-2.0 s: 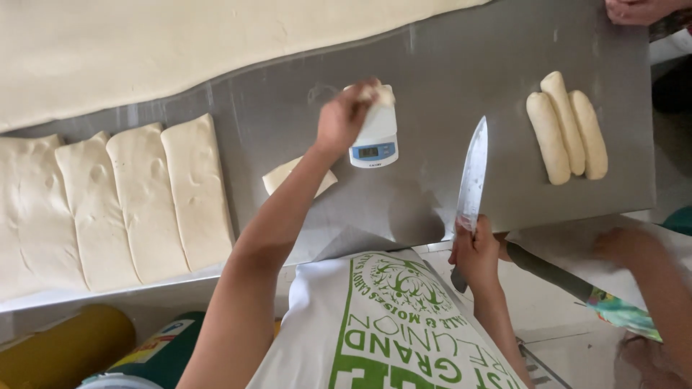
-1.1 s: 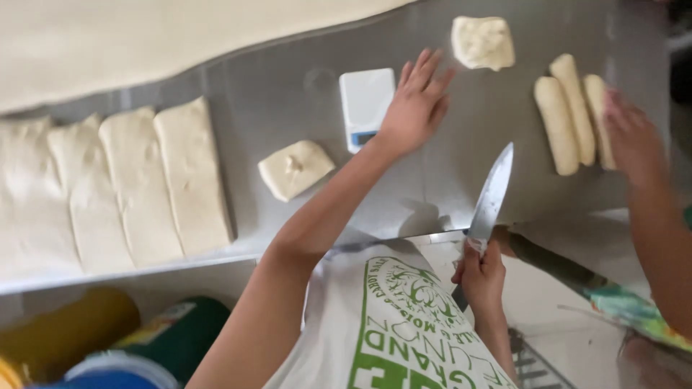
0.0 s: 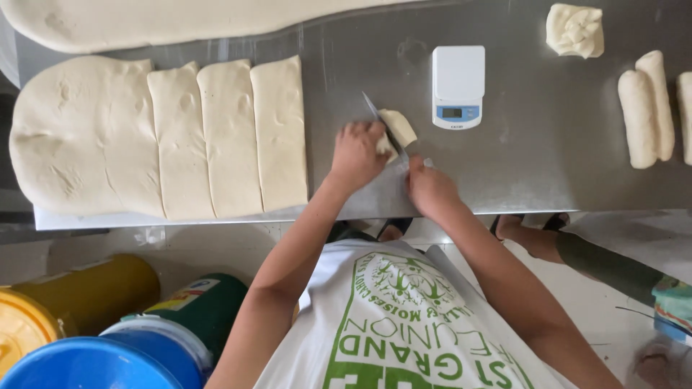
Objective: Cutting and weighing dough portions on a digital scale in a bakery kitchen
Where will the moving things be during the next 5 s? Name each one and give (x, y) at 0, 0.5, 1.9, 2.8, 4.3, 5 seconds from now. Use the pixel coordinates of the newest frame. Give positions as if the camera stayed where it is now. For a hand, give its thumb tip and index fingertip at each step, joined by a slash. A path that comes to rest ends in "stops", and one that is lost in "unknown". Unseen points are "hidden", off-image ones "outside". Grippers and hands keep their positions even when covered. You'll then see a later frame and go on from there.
large kitchen knife: (391, 138) (498, 187) (388, 141) (519, 190) (534, 183) (533, 197)
lumpy dough portion: (383, 140) (457, 76) (461, 69) stops
left hand: (390, 157)/(380, 138) (467, 83)/(474, 56) (386, 150)/(377, 134) (402, 148)/(390, 119) (399, 92)/(408, 85) (456, 73)/(463, 46)
right hand: (415, 179)/(419, 171) (480, 213)/(481, 222) (413, 182)/(415, 176) (501, 213)/(501, 222) (516, 204)/(514, 212) (511, 231)/(513, 235)

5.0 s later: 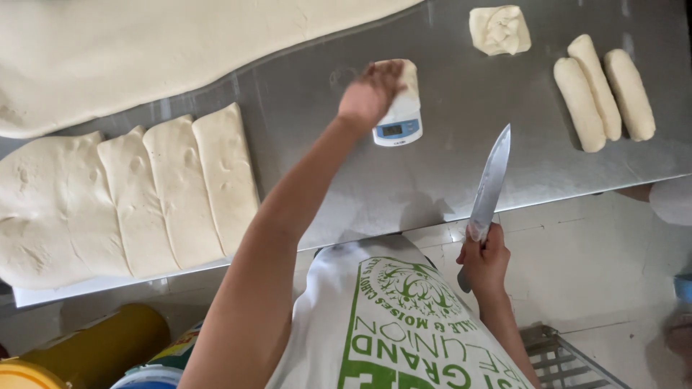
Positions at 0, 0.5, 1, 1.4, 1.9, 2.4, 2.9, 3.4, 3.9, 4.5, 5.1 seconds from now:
large kitchen knife: (488, 200) (564, 235) (458, 201) (304, 212) (268, 177) (363, 111) (344, 185) (344, 193) (308, 205) (307, 209) (465, 214)
lumpy dough portion: (397, 82) (514, 81) (517, 82) (517, 82) (517, 82) (517, 82) (517, 82) (517, 82) (517, 82) hidden hidden
dough strip: (227, 176) (227, 176) (227, 176) (235, 182) (204, 189) (279, 211) (287, 206) (289, 205) (273, 212) (249, 219) (252, 215)
square dough piece: hidden hidden hidden hidden hidden hidden hidden hidden hidden (317, 194) (364, 217)
left hand: (396, 89)/(397, 63) (509, 102)/(533, 65) (322, 90)/(327, 72) (256, 132)/(237, 124) (251, 143)/(225, 137) (258, 212)/(233, 221) (323, 175)/(312, 162) (333, 189)/(322, 171) (273, 188)/(265, 167) (294, 220)/(282, 212) (371, 213)/(377, 179)
right hand: (472, 237)/(475, 240) (538, 263)/(536, 271) (440, 236)/(451, 236) (289, 241)/(308, 237) (245, 207)/(262, 198) (364, 158)/(380, 131) (364, 225)/(372, 216) (360, 235)/(370, 218) (322, 251)/(332, 242) (323, 251)/(331, 234) (453, 237)/(453, 239)

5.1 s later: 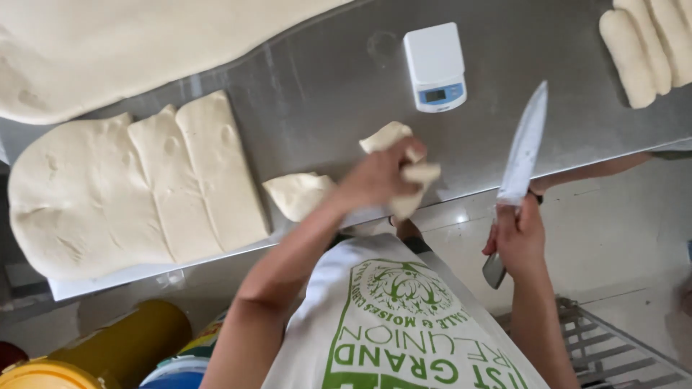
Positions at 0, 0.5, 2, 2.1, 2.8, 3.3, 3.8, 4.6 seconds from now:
large kitchen knife: (518, 178) (589, 128) (478, 141) (460, 156) (349, 172) (310, 197) (369, 174) (567, 105)
dough strip: (297, 194) (297, 194) (313, 194) (314, 193) (316, 184) (325, 179) stops
square dough piece: (414, 187) (597, 15) (441, 49) stops
thin dough sliver: hidden hidden hidden hidden hidden (300, 201) (331, 209) (455, 34)
left hand: (420, 183)/(424, 148) (551, 32)/outside (296, 202)/(273, 184) (299, 207)/(278, 194) (303, 198)/(288, 180) (306, 204)/(287, 188) (328, 206)/(313, 166) (417, 47)/(421, 23)
right hand: (506, 202)/(505, 204) (574, 157)/(575, 161) (470, 172)/(470, 177) (453, 187)/(452, 190) (358, 222)/(364, 221) (344, 235)/(346, 222) (380, 219)/(385, 213) (555, 137)/(559, 143)

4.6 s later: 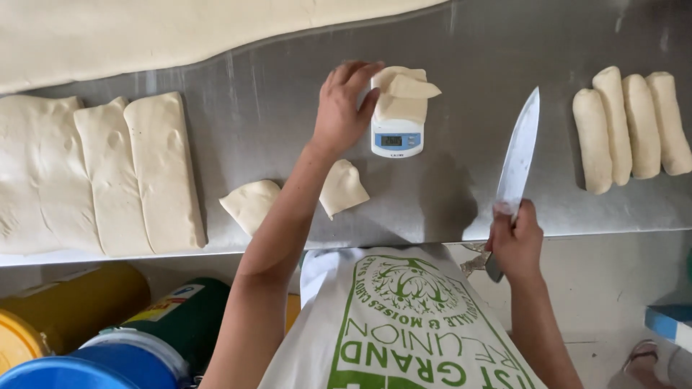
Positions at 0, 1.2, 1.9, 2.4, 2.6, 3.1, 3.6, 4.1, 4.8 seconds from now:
large kitchen knife: (515, 178) (490, 210) (549, 229) (479, 191) (474, 191) (515, 234) (479, 196) (427, 179) (300, 185)
dough strip: (251, 205) (251, 205) (251, 205) (251, 205) (251, 205) (251, 205) (251, 205) (283, 206) (310, 171)
square dough piece: (343, 188) (343, 188) (343, 188) (346, 194) (394, 171) (420, 99) (416, 95) stops
square dough piece: (401, 95) (402, 93) (507, 84) (518, 83) stops
thin dough sliver: (413, 88) (416, 85) (529, 81) stops
left hand: (374, 91)/(380, 69) (410, 121)/(422, 86) (525, 111)/(538, 79) (352, 208)/(337, 192) (394, 175)/(393, 140) (417, 100)/(426, 72) (252, 167)/(235, 140) (284, 209)/(267, 191) (288, 185)/(270, 166)
right hand: (497, 208)/(501, 213) (470, 241)/(472, 248) (527, 252)/(526, 264) (469, 219)/(470, 225) (464, 220)/(464, 226) (491, 255)/(489, 263) (465, 223)/(464, 228) (418, 213)/(419, 215) (326, 222)/(334, 218)

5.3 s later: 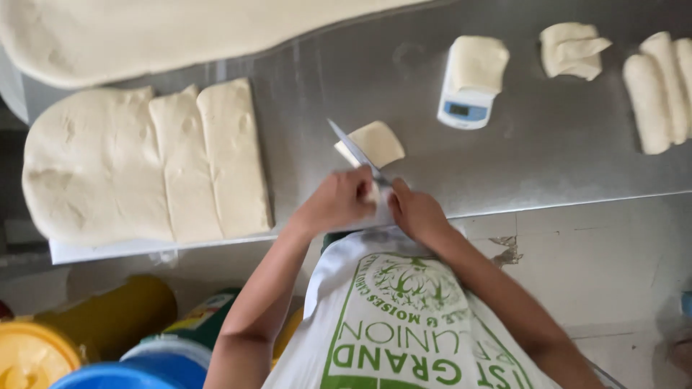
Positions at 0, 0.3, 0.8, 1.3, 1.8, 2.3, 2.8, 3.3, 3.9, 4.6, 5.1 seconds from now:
large kitchen knife: (363, 160) (538, 187) (562, 182) (595, 98) (569, 175) (573, 188) (616, 189) (643, 174) (436, 169) (412, 69) (284, 179)
white digital scale: (469, 89) (469, 89) (469, 89) (469, 89) (469, 89) (469, 89) (469, 89) (473, 90) (429, 78) stops
dough strip: (372, 145) (372, 145) (372, 145) (372, 145) (372, 145) (372, 145) (372, 145) (372, 145) (372, 145) (362, 63) (332, 88)
dough strip: (234, 158) (234, 158) (234, 158) (234, 158) (234, 158) (234, 158) (234, 158) (234, 158) (234, 158) (254, 164) (245, 163)
square dough piece: (478, 64) (478, 64) (478, 64) (478, 64) (478, 64) (469, 73) (587, 33) (579, 117) stops
thin dough sliver: (371, 193) (539, 135) (484, 65) (484, 65) (484, 65) (476, 69) (527, 92) (584, 119) stops
left hand: (375, 210)/(367, 191) (508, 144)/(520, 108) (371, 114)/(374, 92) (635, 351)/(612, 385) (482, 127)/(492, 125) (479, 98)/(492, 65) (579, 54)/(586, 59) (513, 95)/(514, 55) (270, 83)/(239, 60) (275, 116)/(251, 105) (270, 116)/(250, 106)
right hand: (396, 206)/(398, 196) (521, 216)/(521, 214) (548, 206)/(545, 213) (570, 143)/(573, 146) (554, 205)/(548, 212) (555, 214)/(556, 224) (594, 217)/(595, 227) (613, 203)/(613, 212) (418, 205)/(434, 198) (381, 73)/(419, 61) (255, 204)/(285, 196)

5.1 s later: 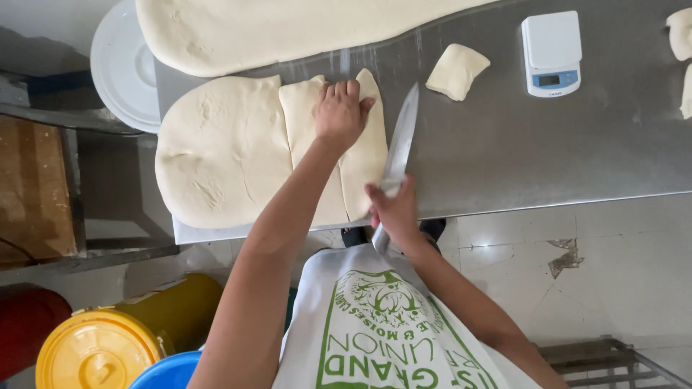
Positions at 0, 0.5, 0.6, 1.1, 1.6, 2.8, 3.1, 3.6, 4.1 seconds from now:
large kitchen knife: (397, 162) (586, 108) (687, 86) (547, 161) (524, 168) outside (684, 146) (657, 119) (526, 80)
dough strip: (362, 146) (459, 162) (520, 168) (507, 165) (485, 164) (466, 175) stops
square dough piece: hidden hidden hidden hidden (546, 153) (583, 25) (554, 45) (572, 23) (572, 23)
left hand: (375, 102)/(354, 94) (413, 100)/(383, 116) (426, 121)/(397, 140) (489, 158)/(487, 149) (518, 162)/(511, 138) (580, 26)/(591, 7) (573, 27)/(558, 25) (454, 104)/(424, 73) (461, 111)/(450, 86)
right hand: (370, 187)/(393, 180) (521, 155)/(539, 145) (599, 133)/(637, 109) (560, 206)/(567, 203) (544, 212)/(549, 201) (684, 187)/(682, 194) (673, 176)/(671, 183) (649, 150)/(644, 159) (541, 119)/(546, 123)

